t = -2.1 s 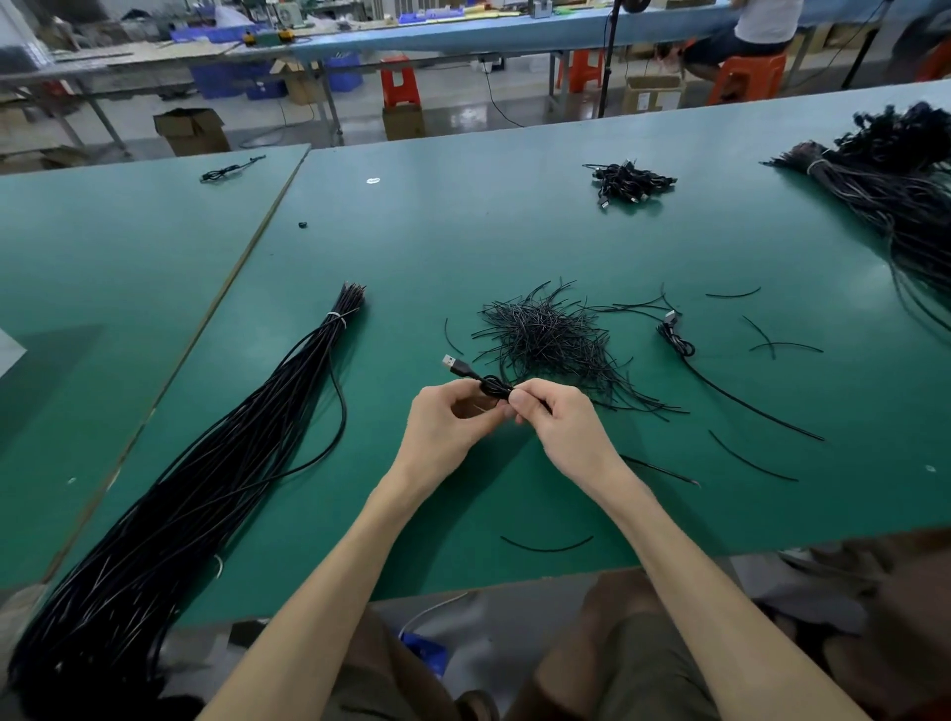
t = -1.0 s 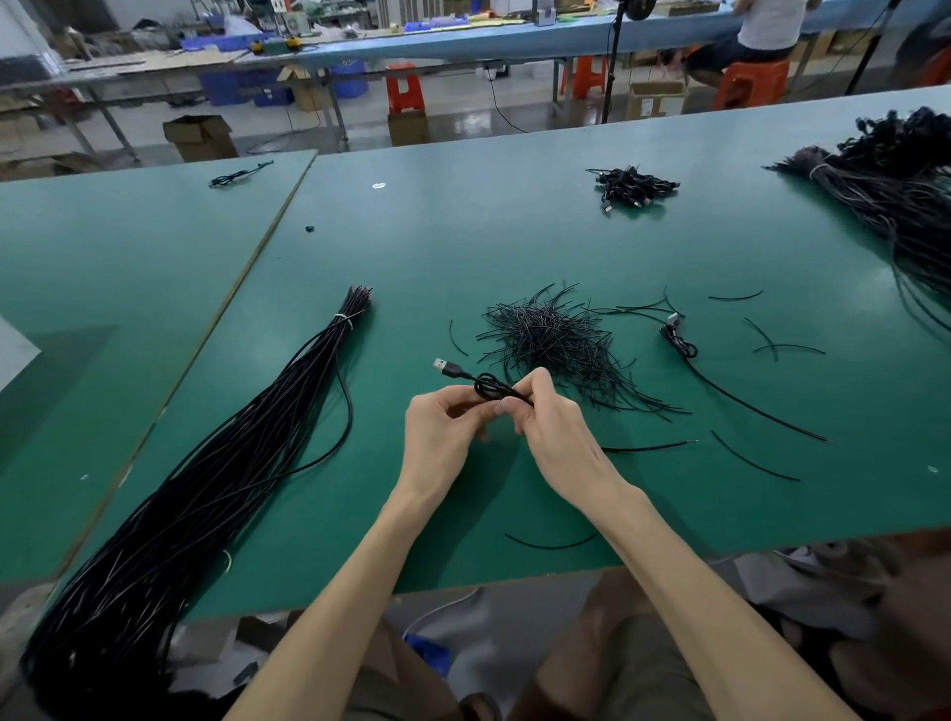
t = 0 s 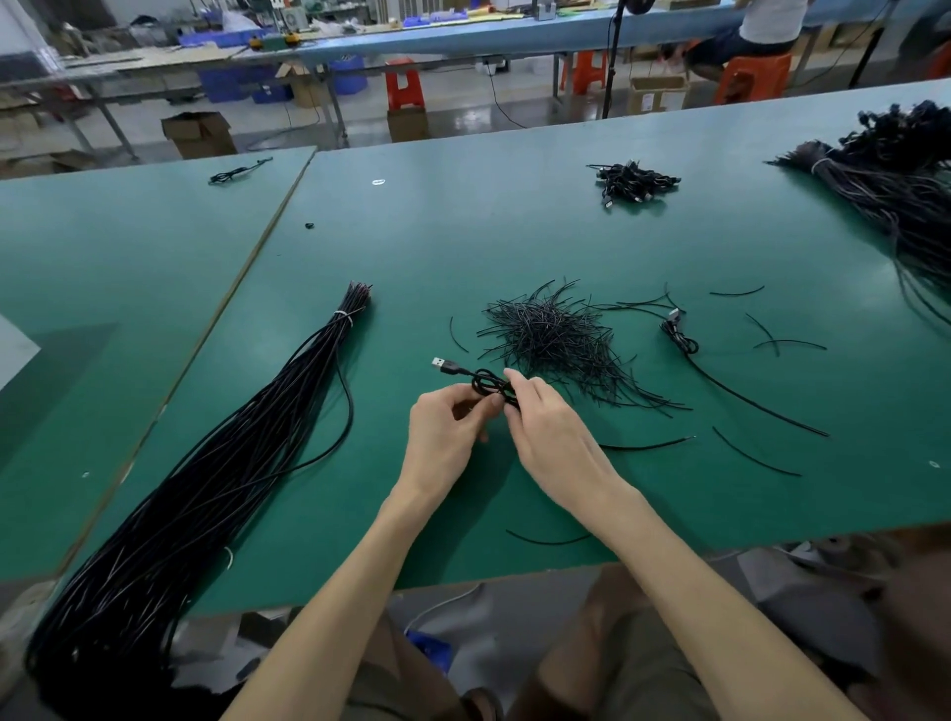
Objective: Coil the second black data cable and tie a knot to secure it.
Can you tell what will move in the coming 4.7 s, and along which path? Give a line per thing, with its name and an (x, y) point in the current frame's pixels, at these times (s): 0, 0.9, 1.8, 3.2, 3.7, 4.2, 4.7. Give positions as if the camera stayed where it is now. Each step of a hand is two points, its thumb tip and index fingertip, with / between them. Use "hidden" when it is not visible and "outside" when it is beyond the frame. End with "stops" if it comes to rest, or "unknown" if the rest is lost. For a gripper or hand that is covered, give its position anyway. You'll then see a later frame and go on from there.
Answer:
black USB data cable: (493, 385) (490, 383) (501, 389) (496, 403) (506, 396) (512, 410) (510, 407)
left hand: (497, 394)/(502, 408) (488, 399)/(489, 410) (495, 400)/(493, 419) (484, 400)/(480, 417) (495, 400)/(491, 424) (493, 411)/(489, 428) (499, 397)/(493, 420)
right hand: (508, 407)/(509, 366) (512, 398)/(502, 374) (513, 405)/(501, 402) (494, 413)/(497, 403) (507, 404)/(505, 392) (518, 389)/(506, 378) (516, 416)/(502, 377)

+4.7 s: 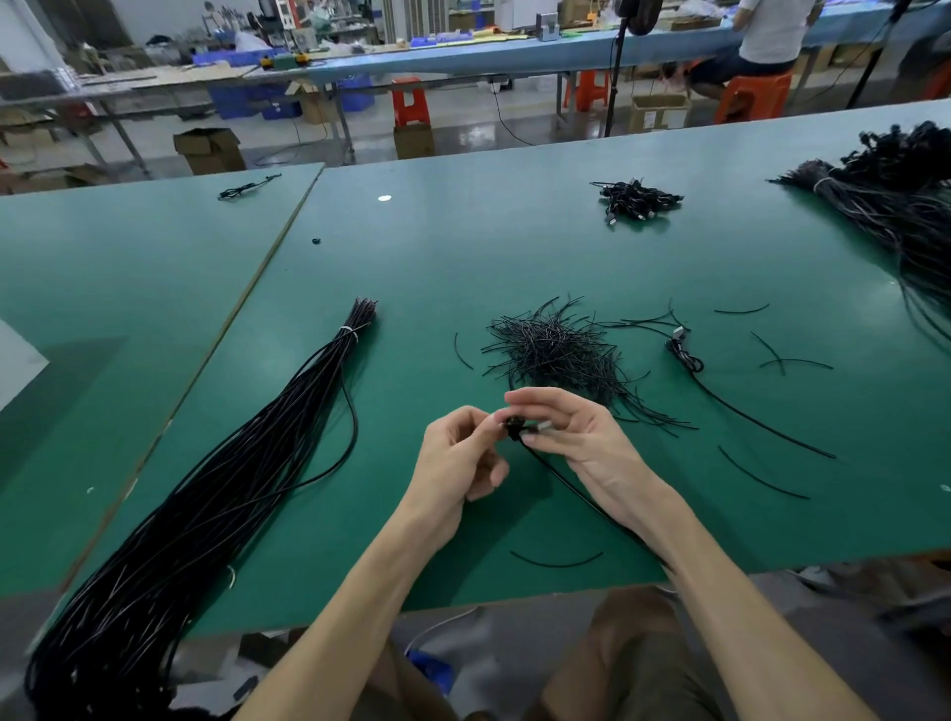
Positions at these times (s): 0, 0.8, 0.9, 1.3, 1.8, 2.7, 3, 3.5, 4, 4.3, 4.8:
black USB data cable: (516, 427) (522, 426) (532, 432) (525, 445) (511, 418) (515, 434) (490, 423) (457, 399) (495, 420) (505, 425) (505, 437)
left hand: (504, 416)/(499, 439) (499, 405)/(498, 422) (518, 423)/(513, 441) (510, 455)/(499, 471) (491, 451)/(489, 460) (500, 446)/(493, 454) (476, 422)/(476, 441) (443, 408)/(442, 419) (475, 423)/(476, 435) (493, 433)/(487, 453) (476, 448)/(473, 457)
right hand: (522, 435)/(507, 396) (496, 442)/(513, 448) (512, 448)/(507, 450) (524, 424)/(505, 415) (505, 437)/(494, 405) (515, 429)/(514, 417) (518, 445)/(510, 432) (523, 413)/(509, 389) (505, 439)/(499, 421) (513, 445)/(511, 419) (510, 436)/(507, 423)

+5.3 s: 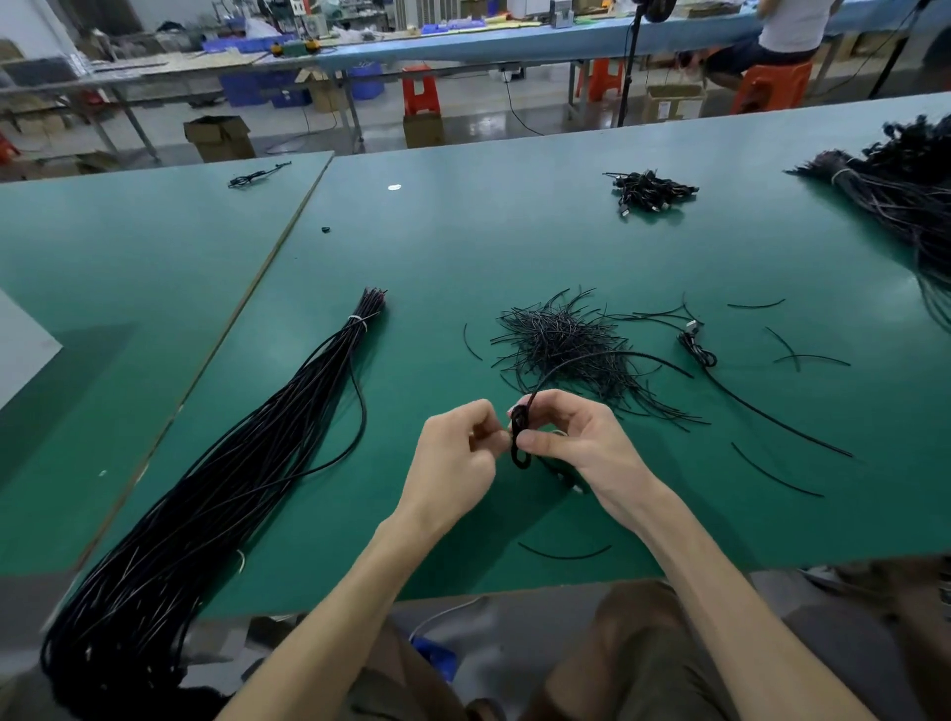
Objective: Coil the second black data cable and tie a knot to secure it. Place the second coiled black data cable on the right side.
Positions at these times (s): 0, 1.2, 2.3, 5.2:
black USB data cable: (519, 433) (536, 452) (519, 425) (707, 353)
left hand: (490, 437)/(493, 448) (527, 443)/(549, 397) (509, 423)/(497, 410) (685, 370)/(689, 361)
right hand: (514, 442)/(514, 418) (522, 420)/(512, 405) (537, 395)/(513, 413) (554, 416)/(539, 407)

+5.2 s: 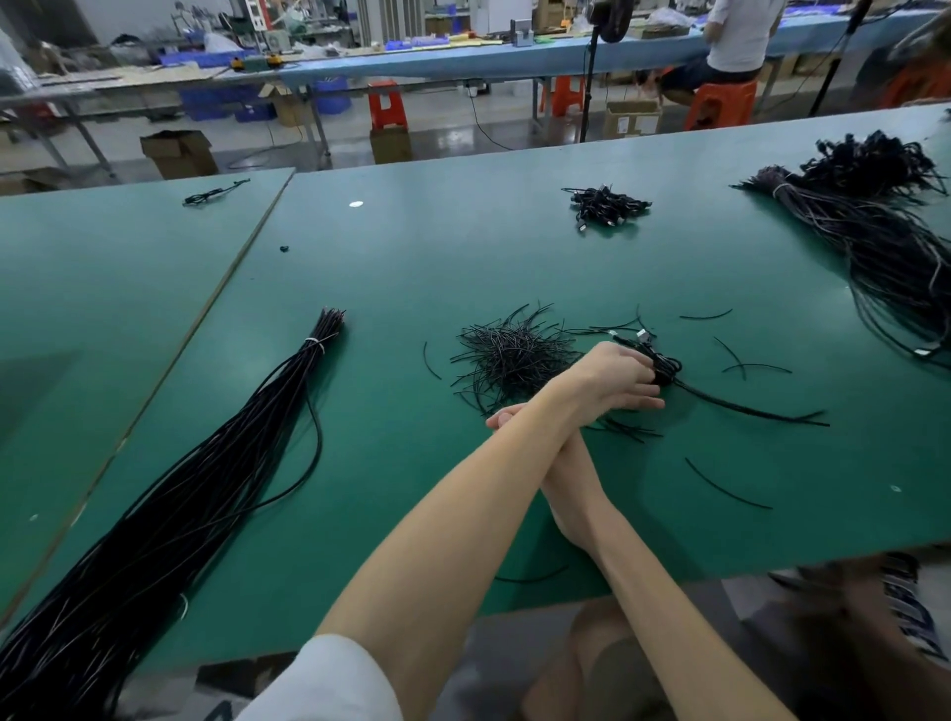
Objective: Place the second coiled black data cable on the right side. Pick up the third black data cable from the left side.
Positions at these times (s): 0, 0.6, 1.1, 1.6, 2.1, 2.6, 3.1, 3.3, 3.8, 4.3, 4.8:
black USB data cable: (267, 502) (303, 458) (330, 423) (337, 414) (326, 445) (297, 495) (320, 482) (314, 514) (235, 468) (366, 493) (404, 430)
left hand: (637, 383)/(642, 374) (388, 355)/(394, 350) (332, 415)/(323, 425) (349, 405)/(349, 420) (310, 400)/(322, 345) (256, 396)/(274, 339) (366, 425)/(348, 479) (341, 507)/(325, 545) (292, 434)/(289, 457) (400, 463)/(406, 493) (405, 359)/(426, 367)
right hand: (512, 435)/(496, 426) (501, 423)/(486, 432) (494, 428)/(481, 435) (346, 401)/(364, 403) (339, 417)/(327, 420) (396, 403)/(381, 398) (456, 381)/(444, 378) (448, 389)/(437, 389) (366, 439)/(362, 420) (393, 421)/(393, 416) (442, 384)/(419, 392)

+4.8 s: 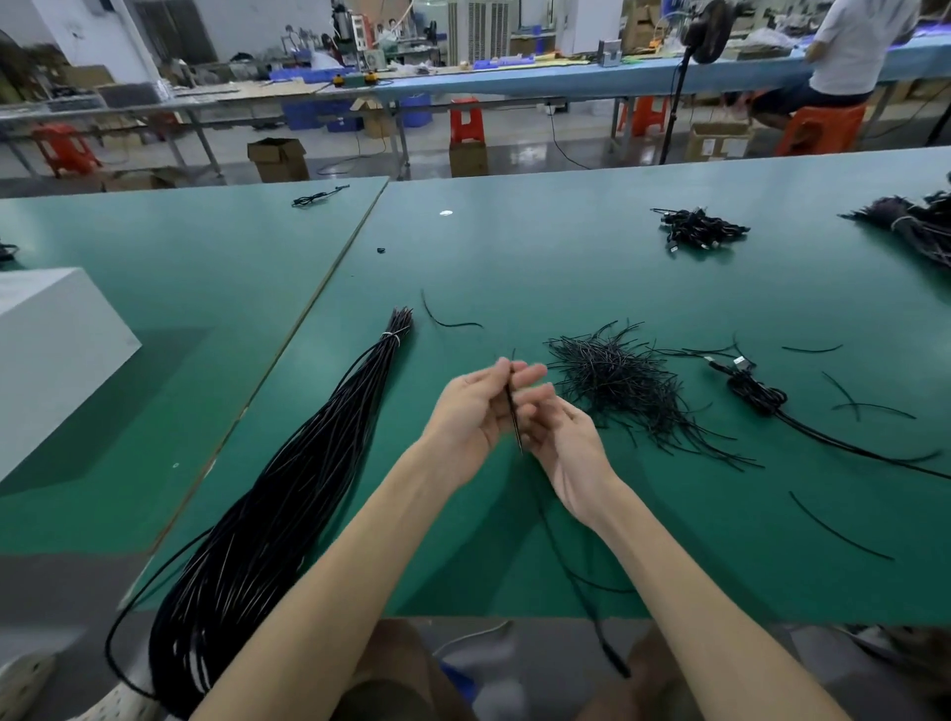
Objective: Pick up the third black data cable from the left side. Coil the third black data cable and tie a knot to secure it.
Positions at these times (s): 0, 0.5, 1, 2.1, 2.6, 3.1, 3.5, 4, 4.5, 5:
black USB data cable: (517, 428) (492, 415) (588, 385) (573, 392) (548, 406) (561, 402) (575, 411) (577, 415) (548, 430) (516, 418)
left hand: (508, 362)/(528, 371) (473, 346)/(492, 356) (543, 468)/(551, 498) (475, 384)/(518, 398) (471, 382)/(495, 430) (498, 399)/(516, 420) (534, 454)/(557, 456) (540, 449)/(548, 430) (521, 424)/(540, 415) (494, 401)/(522, 401)
right hand: (538, 389)/(516, 395) (504, 453)/(502, 468) (581, 401)/(569, 405) (554, 417)/(549, 439) (524, 441)/(526, 457) (545, 423)/(547, 428) (563, 428)/(561, 428) (572, 418)/(562, 428) (543, 431)/(536, 430) (543, 416)/(528, 432)

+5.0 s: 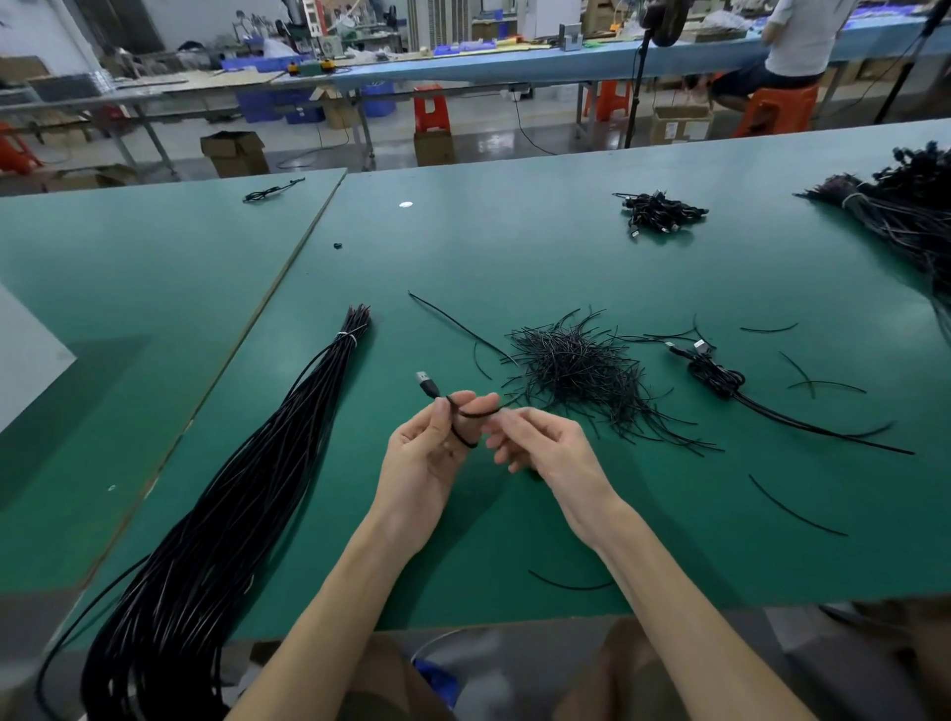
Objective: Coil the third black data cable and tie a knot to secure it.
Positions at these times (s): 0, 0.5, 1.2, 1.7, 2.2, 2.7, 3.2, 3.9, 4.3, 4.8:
black USB data cable: (473, 416) (464, 445) (490, 466) (500, 442) (481, 421) (464, 425) (443, 426) (471, 427) (458, 419) (428, 427)
left hand: (448, 400)/(477, 398) (429, 400)/(464, 395) (469, 418)/(490, 449) (487, 425)/(488, 467) (472, 421)/(499, 420) (449, 405)/(484, 395) (422, 408)/(422, 401) (463, 424)/(476, 456) (453, 422)/(471, 434) (415, 413)/(417, 399)
right hand: (499, 413)/(486, 430) (481, 436)/(490, 443) (505, 422)/(503, 428) (517, 419)/(520, 418) (509, 420)/(492, 425) (483, 426)/(473, 446) (505, 419)/(489, 435) (528, 405)/(508, 418) (517, 412)/(476, 414) (474, 447)/(459, 468)

